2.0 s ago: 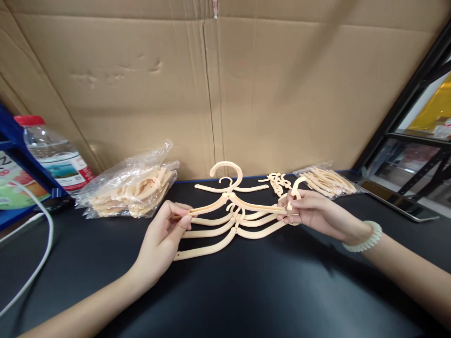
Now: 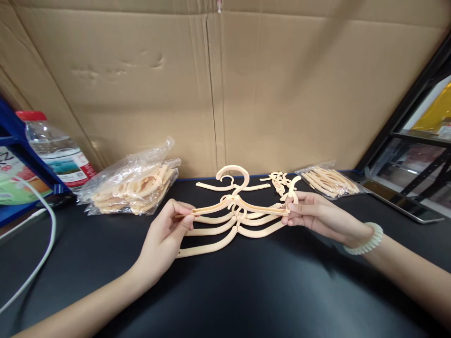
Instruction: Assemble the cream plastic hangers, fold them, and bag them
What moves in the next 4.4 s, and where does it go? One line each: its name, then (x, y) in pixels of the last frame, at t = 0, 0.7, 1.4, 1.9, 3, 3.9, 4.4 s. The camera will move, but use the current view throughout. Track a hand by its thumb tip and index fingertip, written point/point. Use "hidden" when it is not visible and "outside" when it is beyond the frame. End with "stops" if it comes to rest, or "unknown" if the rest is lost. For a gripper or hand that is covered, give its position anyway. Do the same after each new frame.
cream plastic hanger: (234, 199) (236, 217) (234, 200) (235, 201) (249, 254) (235, 222) (234, 224)
cream plastic hanger: (237, 228) (237, 228) (237, 228) (237, 228) (237, 228) (235, 217) (233, 219)
cream hanger end piece: (292, 190) (298, 185) (293, 186) (294, 184) (314, 221) (299, 216) (298, 216)
left hand: (196, 214)/(189, 220) (199, 219)/(193, 226) (195, 217)/(189, 223) (195, 217)/(190, 224) (202, 258)/(194, 271) (200, 231)/(204, 220) (198, 230)/(207, 216)
right hand: (287, 207)/(292, 211) (285, 204)/(294, 211) (287, 204)/(293, 211) (285, 206)/(290, 208) (309, 210)/(314, 213) (296, 220)/(286, 202) (289, 228)/(277, 205)

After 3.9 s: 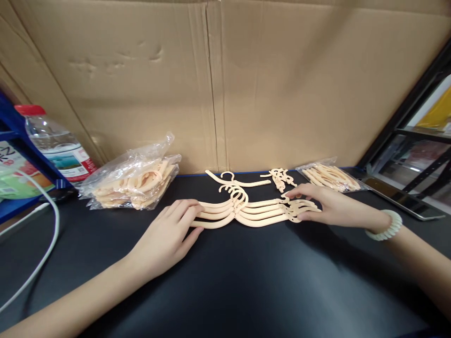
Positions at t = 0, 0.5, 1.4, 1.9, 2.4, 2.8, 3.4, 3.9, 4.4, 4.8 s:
left hand: (200, 226)/(204, 215) (198, 225)/(207, 211) (199, 237)/(204, 206) (203, 240)/(204, 208) (202, 241)/(203, 209) (202, 240)/(205, 208) (202, 233)/(210, 211) (201, 199)/(211, 192) (218, 189)/(220, 181) (219, 186)/(219, 179)
right hand: (296, 215)/(286, 198) (289, 224)/(277, 201) (292, 224)/(280, 206) (291, 220)/(281, 206) (295, 218)/(295, 211) (297, 219)/(299, 212) (297, 202)/(297, 204) (291, 180)/(286, 182) (274, 182)/(275, 181) (275, 171)/(276, 173)

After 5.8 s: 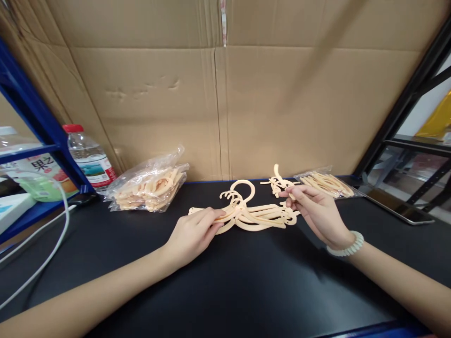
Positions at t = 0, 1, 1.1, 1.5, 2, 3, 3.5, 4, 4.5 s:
cream plastic hanger: (242, 206) (233, 209) (234, 210) (232, 210) (233, 211) (234, 212) (231, 202) (228, 203) (238, 232)
cream hanger end piece: (278, 177) (294, 190) (297, 197) (290, 192) (287, 195) (294, 191) (296, 191) (296, 205) (296, 220)
left hand: (218, 222)/(224, 216) (215, 218)/(216, 214) (215, 220)/(216, 215) (214, 218)/(216, 214) (214, 219)/(216, 216) (215, 222)/(219, 220) (215, 220)/(221, 215) (212, 221)/(216, 220) (222, 243)/(223, 247)
right hand: (294, 188)/(288, 193) (283, 210)/(286, 209) (283, 210)/(290, 211) (284, 205)/(286, 210) (283, 211)/(285, 215) (281, 211)/(286, 212) (282, 205)/(285, 205) (295, 198)/(297, 200) (294, 216)/(298, 218)

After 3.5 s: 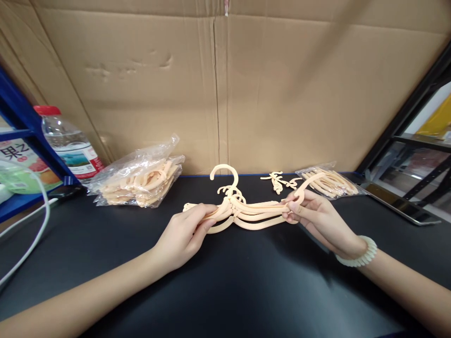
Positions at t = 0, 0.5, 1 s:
cream plastic hanger: (230, 200) (226, 201) (236, 233)
cream hanger end piece: (303, 189) (301, 204) (300, 220)
left hand: (211, 220)/(218, 214) (208, 220)/(212, 219) (218, 245)/(219, 249)
right hand: (287, 205)/(289, 204) (301, 196)/(301, 198) (297, 216)/(301, 217)

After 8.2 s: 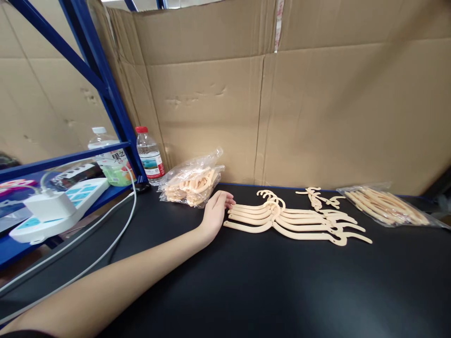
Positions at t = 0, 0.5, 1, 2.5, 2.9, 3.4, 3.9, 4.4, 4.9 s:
cream plastic hanger: (273, 223) (273, 223) (273, 223) (275, 222) (286, 220) (322, 202) (326, 208) (326, 212) (324, 213)
cream hanger end piece: (348, 237) (348, 237) (348, 237) (348, 237) (380, 233) (383, 229) (386, 226) (390, 222) (392, 225)
cream hanger end piece: (334, 200) (334, 200) (342, 203) (238, 214) (225, 202) (234, 201) (240, 203) stops
left hand: (227, 194)/(232, 198) (229, 193)/(232, 197) (235, 198)/(234, 198) (257, 217)/(254, 229) (250, 206)/(241, 210) (256, 212)/(251, 215) (259, 217)/(253, 219) stops

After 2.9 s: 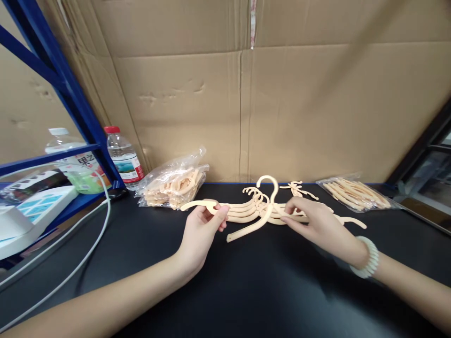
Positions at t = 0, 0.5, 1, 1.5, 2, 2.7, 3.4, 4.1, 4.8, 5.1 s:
cream plastic hanger: (268, 217) (299, 196) (301, 202) (301, 206) (300, 207) (295, 216) (294, 197) (272, 229) stops
cream hanger end piece: (350, 221) (352, 217) (355, 214) (357, 210) (359, 212) (359, 219) (351, 226) (345, 231) (341, 228) (341, 228)
cream hanger end piece: (205, 205) (215, 203) (220, 204) (220, 202) (221, 205) (216, 206) (215, 207) (204, 236) stops
left hand: (231, 207)/(222, 211) (237, 212)/(233, 215) (239, 216)/(233, 220) (238, 217)/(232, 219) (240, 218)/(232, 222) (240, 222)/(227, 223) (272, 272)/(275, 271) (278, 333)/(281, 260) (271, 312)/(297, 287) (267, 311)/(294, 290)
right hand: (284, 215)/(290, 219) (302, 207)/(303, 209) (306, 210)/(300, 205) (306, 213)/(300, 211) (305, 214)/(298, 212) (301, 224)/(295, 221) (298, 210)/(292, 198) (283, 233)/(274, 232) (310, 189)/(307, 193) (317, 190)/(315, 194)

